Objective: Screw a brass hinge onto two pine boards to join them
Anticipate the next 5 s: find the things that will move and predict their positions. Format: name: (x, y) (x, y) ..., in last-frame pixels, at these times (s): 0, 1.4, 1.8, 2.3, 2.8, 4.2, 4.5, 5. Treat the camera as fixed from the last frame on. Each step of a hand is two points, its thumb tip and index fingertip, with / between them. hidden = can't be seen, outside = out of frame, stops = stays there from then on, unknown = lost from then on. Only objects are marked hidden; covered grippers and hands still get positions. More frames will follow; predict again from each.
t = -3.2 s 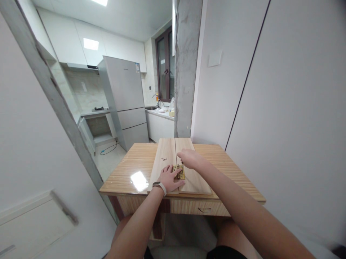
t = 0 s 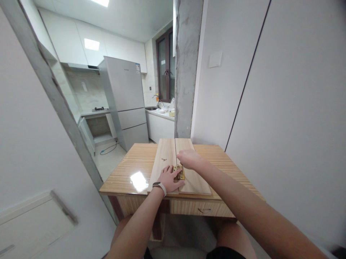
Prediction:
screwdriver: (182, 166) (183, 166) (183, 166) (184, 163) (198, 172) (199, 175) stops
small dark screw: (164, 160) (164, 160) (164, 160) (164, 160) (164, 160) (172, 166) (174, 171) (174, 172)
left hand: (185, 182)/(181, 169) (185, 182)/(182, 169) (184, 182)/(181, 169) (184, 182)/(181, 169) (184, 182)/(180, 167) (169, 166)/(171, 167) (174, 173)/(175, 173) (175, 174)/(175, 173)
right hand: (182, 163)/(181, 161) (182, 163)/(182, 162) (182, 163)/(183, 159) (184, 161)/(185, 158) (202, 168)/(199, 165) (200, 172)/(196, 166) stops

